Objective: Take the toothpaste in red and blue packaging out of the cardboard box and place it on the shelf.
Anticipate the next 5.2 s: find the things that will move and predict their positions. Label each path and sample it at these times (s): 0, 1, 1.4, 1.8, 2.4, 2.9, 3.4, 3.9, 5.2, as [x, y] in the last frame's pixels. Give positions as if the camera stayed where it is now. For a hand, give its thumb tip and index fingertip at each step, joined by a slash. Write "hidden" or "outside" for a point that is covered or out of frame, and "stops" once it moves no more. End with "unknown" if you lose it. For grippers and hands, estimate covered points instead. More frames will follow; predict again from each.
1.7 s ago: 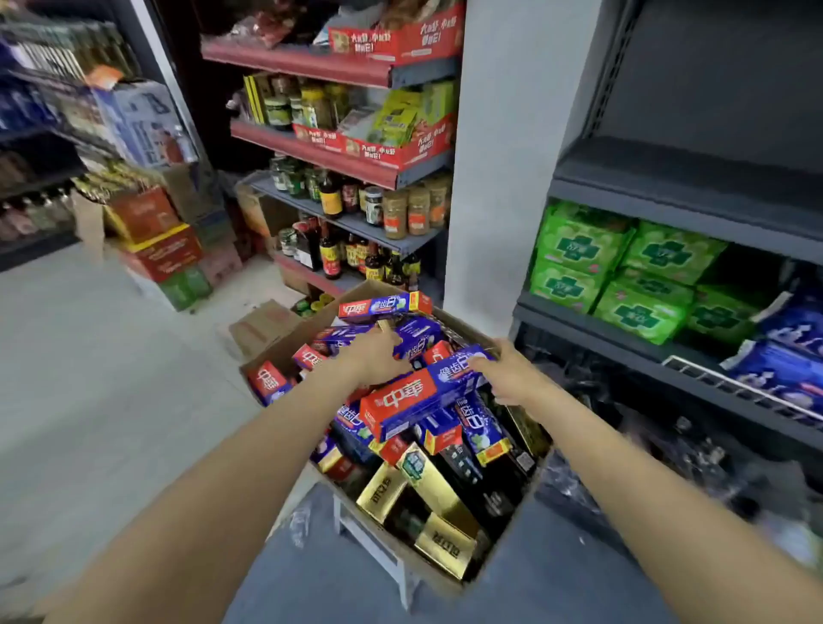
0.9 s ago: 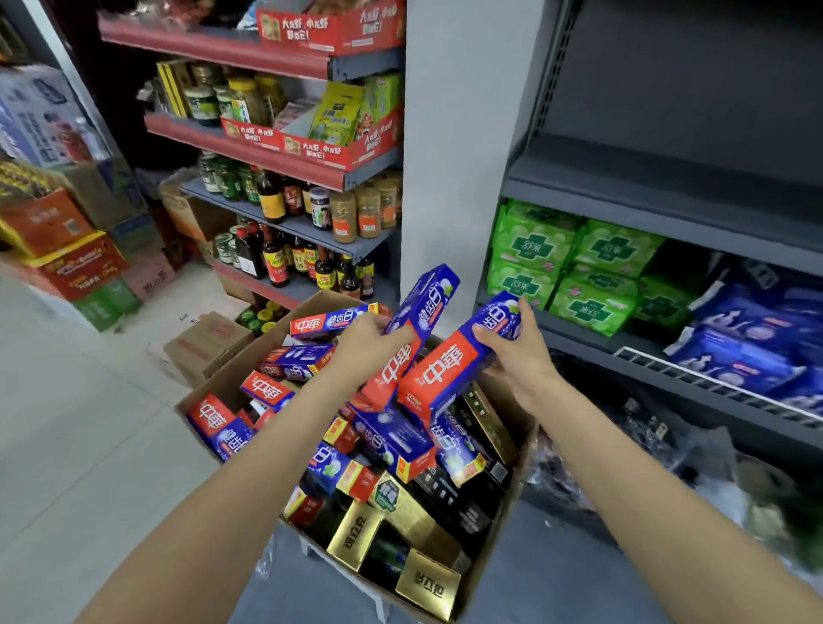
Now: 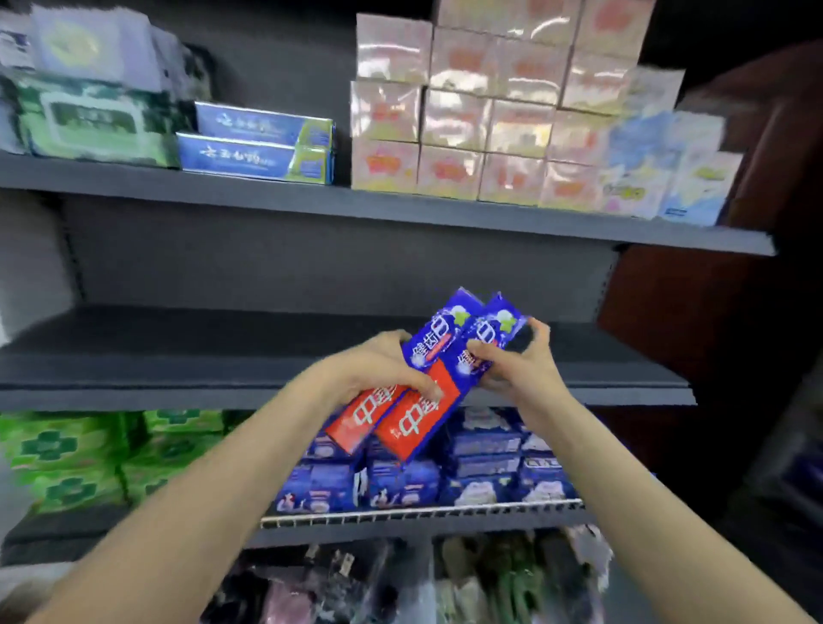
red and blue toothpaste box: [405, 369] [555, 290] [551, 289] [554, 299] [570, 321] [564, 322] [560, 322] [569, 322] hidden
red and blue toothpaste box: [450, 377] [576, 305] [554, 313] [550, 322] [555, 310] stops
left hand: [438, 400]/[430, 361] [561, 303]/[556, 282] [562, 297]/[557, 269] [563, 304]/[560, 284] [576, 319]/[577, 302] [576, 319]/[569, 312] [566, 320]/[567, 302] [577, 319]/[572, 298] outside
right hand: [466, 348]/[504, 322] [606, 302]/[611, 292] [585, 308]/[586, 298] [583, 316]/[583, 306] [608, 307]/[589, 305] [593, 323]/[584, 307] [591, 324]/[584, 307] [594, 325]/[588, 307] outside

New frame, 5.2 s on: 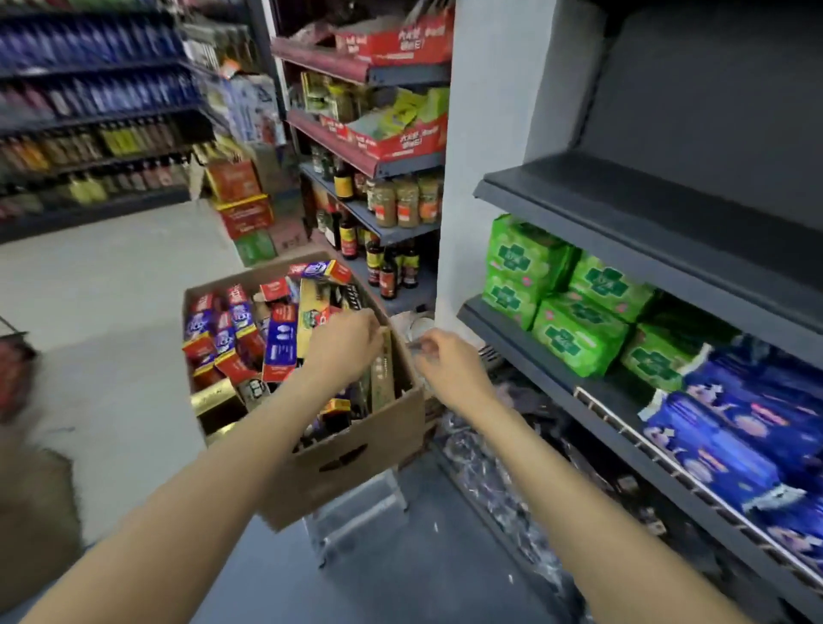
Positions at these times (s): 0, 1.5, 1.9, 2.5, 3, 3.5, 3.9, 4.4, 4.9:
red and blue toothpaste box with yellow end: hidden [484, 307] outside outside outside outside outside outside outside
left hand: [375, 335]/[374, 330] [500, 277]/[505, 298] outside outside unknown
right hand: [416, 356]/[416, 342] [581, 325]/[569, 343] outside unknown

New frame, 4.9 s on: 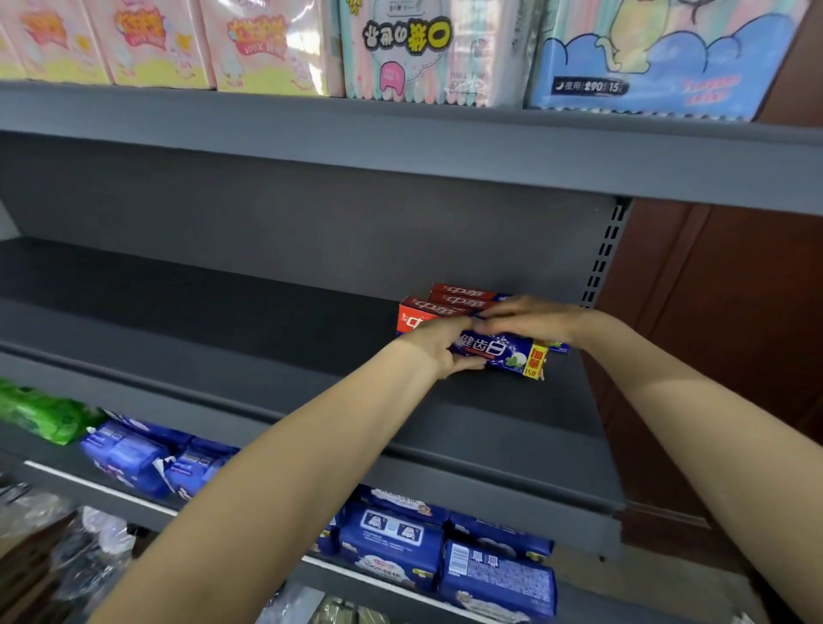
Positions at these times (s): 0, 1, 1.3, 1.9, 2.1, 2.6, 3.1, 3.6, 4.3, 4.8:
red and blue toothpaste box with yellow end: [472, 340] [485, 347] [485, 340] hidden hidden hidden hidden hidden hidden [494, 338]
left hand: [487, 326]/[476, 332] [449, 323]/[423, 305] [409, 304]/[405, 296] outside outside outside outside outside outside outside
right hand: [469, 323]/[468, 314] [494, 341]/[484, 313] [445, 333]/[440, 310] outside outside outside outside outside outside outside

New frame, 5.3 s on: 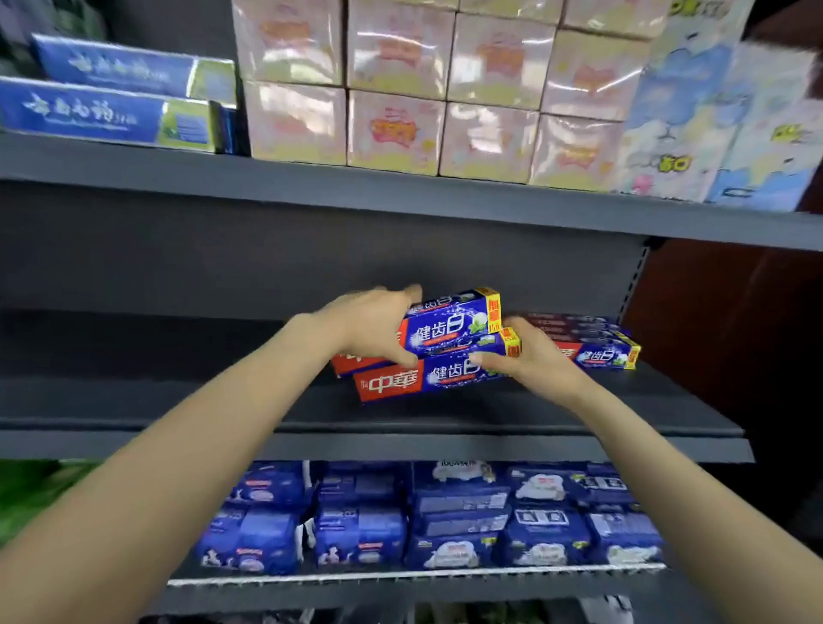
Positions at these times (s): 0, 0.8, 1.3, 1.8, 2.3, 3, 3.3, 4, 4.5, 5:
red and blue toothpaste box with yellow end: [418, 329] [568, 323] [574, 335] [594, 373] [595, 375] [608, 365] stops
red and blue toothpaste box with yellow end: [437, 369] [574, 353] [568, 364] [574, 350] [578, 350] [587, 350] stops
left hand: [421, 364]/[419, 315] [587, 343]/[572, 299] [597, 351]/[584, 303] [608, 382]/[609, 340] [614, 375]/[610, 340] [516, 363]/[522, 364] [82, 516]/[95, 527] outside unknown
right hand: [469, 355]/[482, 340] [621, 346]/[623, 328] [617, 359]/[616, 338] [653, 355]/[614, 341] [632, 352]/[616, 346] [539, 368]/[521, 369] [223, 499]/[201, 507] outside outside outside

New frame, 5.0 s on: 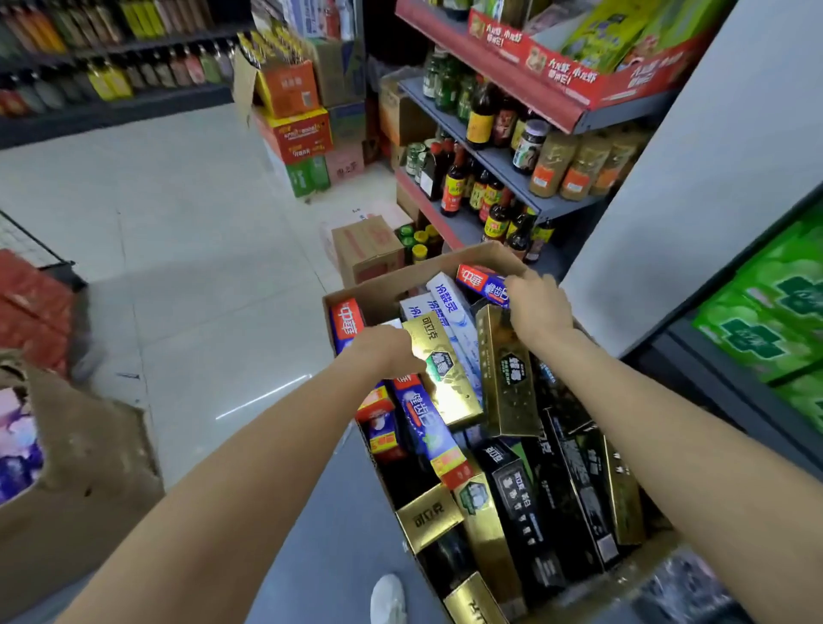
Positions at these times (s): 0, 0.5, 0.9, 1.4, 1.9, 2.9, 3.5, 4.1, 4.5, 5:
red and blue toothpaste box with yellow end: [427, 425] [427, 425] [429, 412] [441, 416] [470, 418] hidden hidden hidden hidden hidden
red and blue toothpaste box with yellow end: [495, 288] [498, 288] [463, 310] [472, 381] [498, 385] hidden hidden hidden hidden hidden
left hand: [425, 360]/[397, 359] [431, 353]/[414, 334] [430, 350]/[415, 335] [443, 362]/[425, 343] [482, 359]/[451, 322] unknown
right hand: [517, 307]/[515, 279] [517, 309]/[524, 285] [478, 323]/[497, 310] [469, 407]/[494, 387] [490, 427]/[490, 382] unknown

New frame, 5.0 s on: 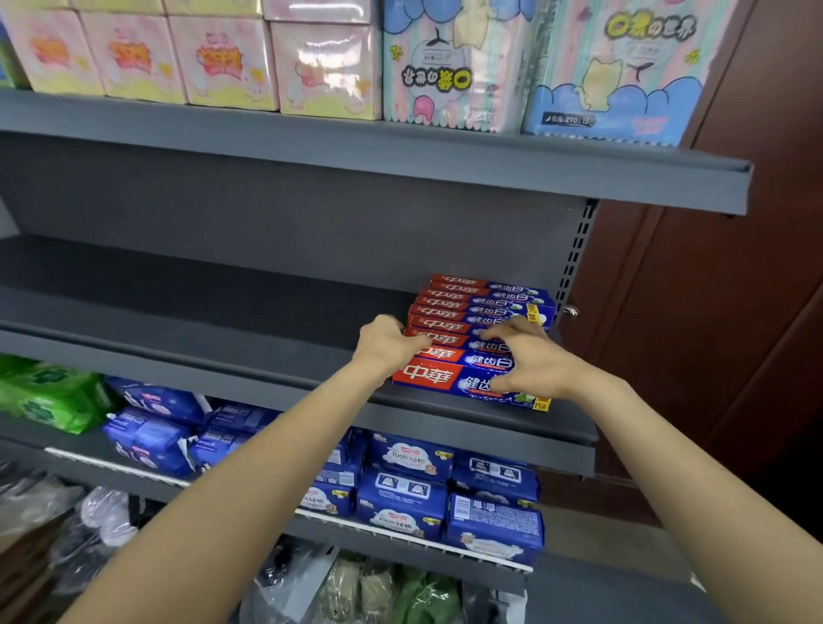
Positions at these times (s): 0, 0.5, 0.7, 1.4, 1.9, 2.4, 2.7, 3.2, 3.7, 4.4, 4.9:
red and blue toothpaste box with yellow end: [471, 344] [513, 359] stops
red and blue toothpaste box with yellow end: outside outside outside outside outside outside outside outside outside [166, 332] [364, 256]
red and blue toothpaste box with yellow end: hidden hidden hidden outside outside outside outside outside outside [255, 376] [472, 286]
left hand: [434, 336]/[411, 334] [290, 331]/[284, 326] [60, 386]/[67, 379] outside outside outside outside outside outside [150, 363]/[149, 315] [372, 271]/[372, 224]
right hand: [488, 385]/[477, 330] [317, 349]/[303, 335] [114, 391]/[101, 380] outside outside outside outside outside outside [212, 357]/[223, 368] [451, 278]/[469, 279]

